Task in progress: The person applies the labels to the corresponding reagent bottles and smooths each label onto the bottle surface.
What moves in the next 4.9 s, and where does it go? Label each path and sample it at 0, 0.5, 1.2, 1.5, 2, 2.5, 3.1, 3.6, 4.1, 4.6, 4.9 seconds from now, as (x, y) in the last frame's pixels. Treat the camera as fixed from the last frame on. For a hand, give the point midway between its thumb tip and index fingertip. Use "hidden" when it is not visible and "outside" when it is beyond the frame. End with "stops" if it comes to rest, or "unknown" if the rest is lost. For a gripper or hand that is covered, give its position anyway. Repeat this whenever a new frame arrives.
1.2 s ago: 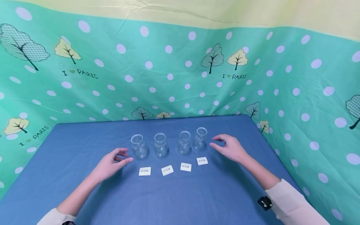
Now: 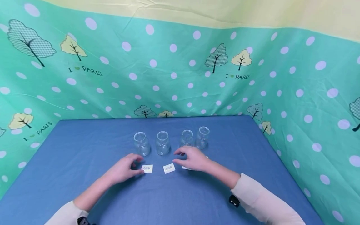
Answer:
white printed sticker label: (147, 169) (147, 169) (147, 168) (147, 168) (147, 168) (149, 166) (154, 165) (153, 163) (155, 161) stops
left hand: (141, 168) (141, 170) (141, 171) (141, 171) (141, 171) (140, 167) (144, 171) (144, 168) (147, 166) (151, 167) (153, 167)
right hand: (171, 159) (157, 166) (146, 171) (146, 171) (146, 170) (148, 169) (153, 168) stops

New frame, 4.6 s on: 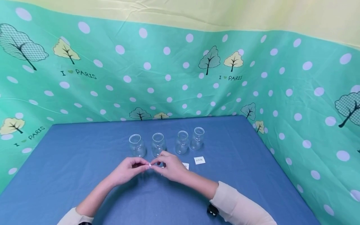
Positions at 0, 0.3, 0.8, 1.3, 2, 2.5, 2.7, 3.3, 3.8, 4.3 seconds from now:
white printed sticker label: (150, 165) (152, 165) (153, 163) (160, 159) (165, 154) (170, 153) (171, 154) (174, 153) stops
blank label backing paper: hidden hidden hidden (156, 161) (156, 160) (151, 164) (149, 166) (144, 170) stops
left hand: (147, 169) (149, 169) (149, 167) (149, 167) (148, 167) (144, 170) (142, 172) (136, 177) (136, 178) (134, 178)
right hand: (148, 168) (149, 168) (151, 165) (158, 161) (168, 155) (173, 153) (174, 153) (177, 153) stops

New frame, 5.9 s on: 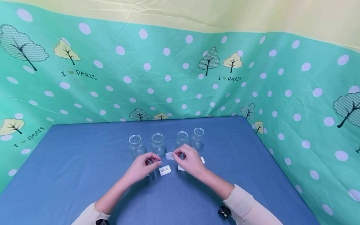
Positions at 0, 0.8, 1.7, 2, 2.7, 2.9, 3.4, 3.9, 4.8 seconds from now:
white printed sticker label: (170, 156) (166, 157) (166, 158) (166, 158) (153, 159) (149, 159) (140, 158) (137, 156) (136, 155)
left hand: (158, 164) (161, 160) (160, 159) (158, 159) (145, 162) (141, 162) (132, 160) (129, 158) (129, 156)
right hand: (171, 156) (166, 162) (167, 161) (168, 158) (156, 161) (152, 160) (142, 160) (138, 156) (138, 155)

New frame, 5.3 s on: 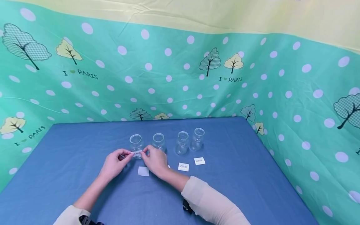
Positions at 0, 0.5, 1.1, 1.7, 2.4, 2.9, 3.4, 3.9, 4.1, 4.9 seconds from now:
left hand: (129, 156) (127, 155) (129, 150) (128, 149) (129, 150) (129, 152) (128, 151) (127, 150) (125, 150) (148, 165)
right hand: (139, 153) (139, 153) (138, 148) (140, 147) (139, 149) (139, 149) (140, 148) (145, 159) (149, 162) (165, 168)

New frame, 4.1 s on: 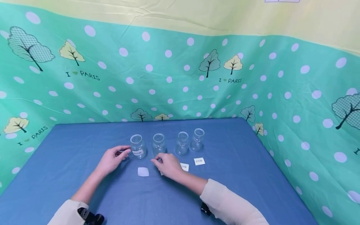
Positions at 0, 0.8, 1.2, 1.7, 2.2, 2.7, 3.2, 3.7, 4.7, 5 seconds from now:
left hand: (126, 150) (148, 164) (158, 171) (160, 174) (161, 174) (161, 169) (160, 169) (160, 168) (164, 168) (164, 168)
right hand: (150, 162) (165, 168) (166, 170) (166, 170) (165, 171) (167, 168) (168, 166) (168, 164) (164, 168) (164, 168)

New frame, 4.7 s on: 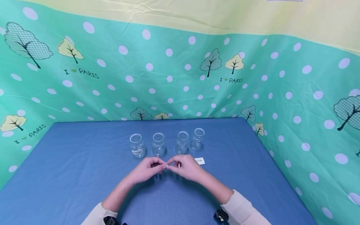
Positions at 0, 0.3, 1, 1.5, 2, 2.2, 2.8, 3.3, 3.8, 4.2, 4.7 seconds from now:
white printed sticker label: (167, 165) (167, 166) (167, 165) (171, 163) (173, 156) (175, 155) (178, 155) (178, 155) (177, 157) (175, 158) (173, 158)
blank label backing paper: hidden hidden hidden (168, 164) (167, 161) (167, 161) (168, 168) (167, 170) stops
left hand: (164, 169) (164, 168) (164, 168) (163, 167) (160, 168) (159, 168) (162, 173) (159, 176) (156, 177) (156, 176) (158, 168)
right hand: (164, 168) (164, 168) (164, 167) (169, 165) (175, 158) (178, 155) (181, 155) (180, 156) (179, 157) (178, 158) (176, 158)

